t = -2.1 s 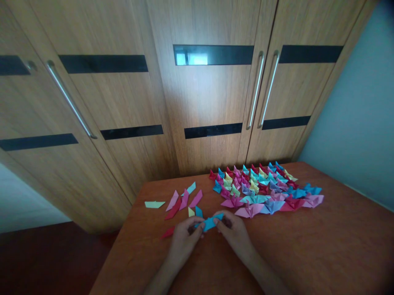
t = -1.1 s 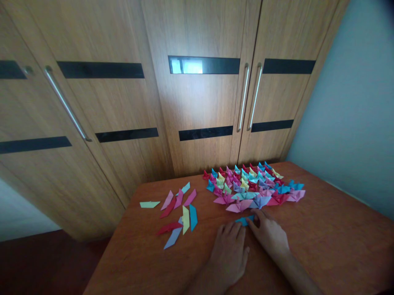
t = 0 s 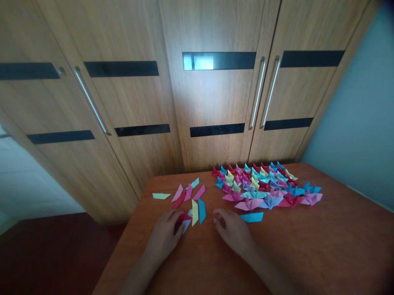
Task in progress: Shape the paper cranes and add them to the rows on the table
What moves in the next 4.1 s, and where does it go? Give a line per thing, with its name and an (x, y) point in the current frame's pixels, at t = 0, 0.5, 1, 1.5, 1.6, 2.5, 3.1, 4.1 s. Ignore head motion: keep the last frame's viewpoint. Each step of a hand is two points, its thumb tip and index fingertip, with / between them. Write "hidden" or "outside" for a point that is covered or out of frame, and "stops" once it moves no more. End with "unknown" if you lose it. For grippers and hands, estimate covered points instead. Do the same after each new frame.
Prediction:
red paper boat: (183, 218) (181, 208) (200, 209) (223, 224) (224, 224) (255, 215) (274, 216) (277, 214)
lavender paper boat: (186, 225) (186, 225) (186, 225) (186, 225) (186, 225) (186, 225) (186, 225) (184, 213)
left hand: (182, 224)/(186, 214) (177, 214)/(181, 206) (197, 205)/(200, 204) (226, 227)/(223, 229) (225, 228)/(223, 231) (226, 229)/(225, 230) (221, 223)/(221, 226) (189, 208)/(191, 203)
right hand: (218, 220)/(213, 215) (215, 221)/(208, 216) (217, 217)/(212, 217) (226, 224)/(226, 230) (225, 225)/(225, 230) (266, 214)/(262, 214) (284, 213)/(288, 211) (224, 215)/(219, 212)

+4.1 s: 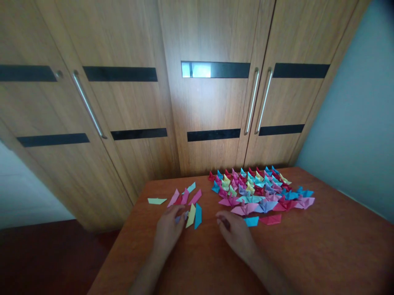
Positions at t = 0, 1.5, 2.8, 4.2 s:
lavender paper boat: (180, 218) (220, 231) (292, 217) (293, 215)
red paper boat: (177, 202) (177, 202) (177, 202) (169, 206)
left hand: (185, 213)/(187, 208) (222, 232)/(222, 234) (252, 221)/(255, 222) (171, 208)/(171, 209)
right hand: (220, 220)/(216, 217) (225, 229)/(222, 231) (300, 214)/(305, 214) (216, 226)/(211, 229)

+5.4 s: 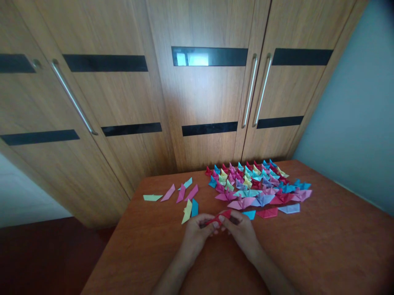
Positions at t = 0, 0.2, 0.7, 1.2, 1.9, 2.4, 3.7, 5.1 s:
red paper boat: (219, 218) (222, 220) (283, 203) (310, 207) stops
yellow paper boat: (187, 211) (187, 211) (187, 211) (187, 211) (187, 211) (188, 208) (204, 215) (281, 220)
left hand: (219, 222)/(219, 223) (220, 222)/(222, 222) (218, 224)/(220, 225) (218, 225)/(220, 227) (218, 224)/(220, 226) (190, 210)/(191, 206) (207, 216)/(207, 215) (201, 216)/(204, 216)
right hand: (221, 216)/(218, 220) (228, 215)/(222, 221) (294, 201)/(291, 201) (317, 202)/(324, 204) (319, 202)/(323, 201) (237, 201)/(232, 200) (208, 213)/(207, 217) (288, 219)/(286, 215)

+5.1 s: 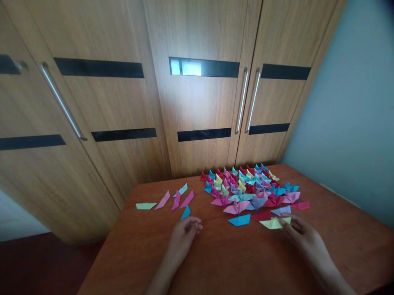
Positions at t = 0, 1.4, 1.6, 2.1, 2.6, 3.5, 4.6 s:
yellow paper boat: (275, 223) (257, 227) stops
blue paper boat: (185, 213) (189, 212) (187, 217) (198, 218) (209, 219) (232, 225) (277, 220)
left hand: (198, 223)/(201, 223) (189, 220)/(191, 218) (185, 219)/(182, 216) (196, 222)/(193, 219) (208, 225)/(208, 228) (223, 229)/(227, 230) (229, 234)/(232, 235)
right hand: (282, 222)/(280, 218) (224, 223)/(218, 216) (208, 226)/(202, 220) (208, 226)/(205, 221) (209, 220)/(211, 227) (234, 218)/(232, 223) (282, 217)/(286, 212)

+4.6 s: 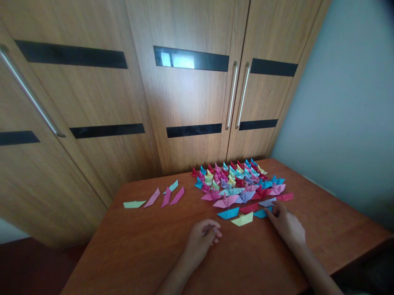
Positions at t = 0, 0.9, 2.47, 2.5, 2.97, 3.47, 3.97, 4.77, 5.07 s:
light pink paper boat: (152, 197) (153, 197) (192, 219) (192, 219) (227, 209) (287, 212) (281, 207) stops
left hand: (217, 228)/(220, 229) (152, 196)/(151, 196) (196, 219)/(196, 219) (195, 219)/(196, 218) (196, 220)/(198, 218) (196, 221)/(197, 221) (196, 221)/(198, 221) (150, 206)/(151, 201) (133, 205)/(129, 202)
right hand: (267, 209)/(272, 204) (191, 218)/(186, 215) (198, 215)/(197, 220) (199, 215)/(197, 220) (234, 207)/(233, 209) (292, 208)/(295, 209) (286, 204)/(291, 203) (191, 218)/(186, 218) (193, 221)/(186, 221)

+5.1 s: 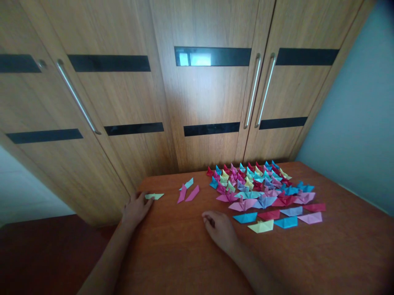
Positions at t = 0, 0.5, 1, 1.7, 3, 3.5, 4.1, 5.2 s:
pale green paper boat: (154, 196) (154, 196) (196, 197) (211, 213) (337, 230) (330, 224) stops
left hand: (153, 197)/(149, 193) (154, 198)/(151, 200) (197, 200)/(195, 198) (213, 215)/(214, 217) (214, 220)/(215, 220) (214, 220)/(216, 221) (215, 220)/(216, 221) (184, 199)/(185, 195)
right hand: (208, 219)/(201, 218) (209, 219)/(202, 218) (212, 209)/(207, 213) (214, 210)/(213, 216) (343, 228)/(350, 233) (338, 225)/(342, 227) (331, 213)/(333, 211) (211, 222)/(205, 222)

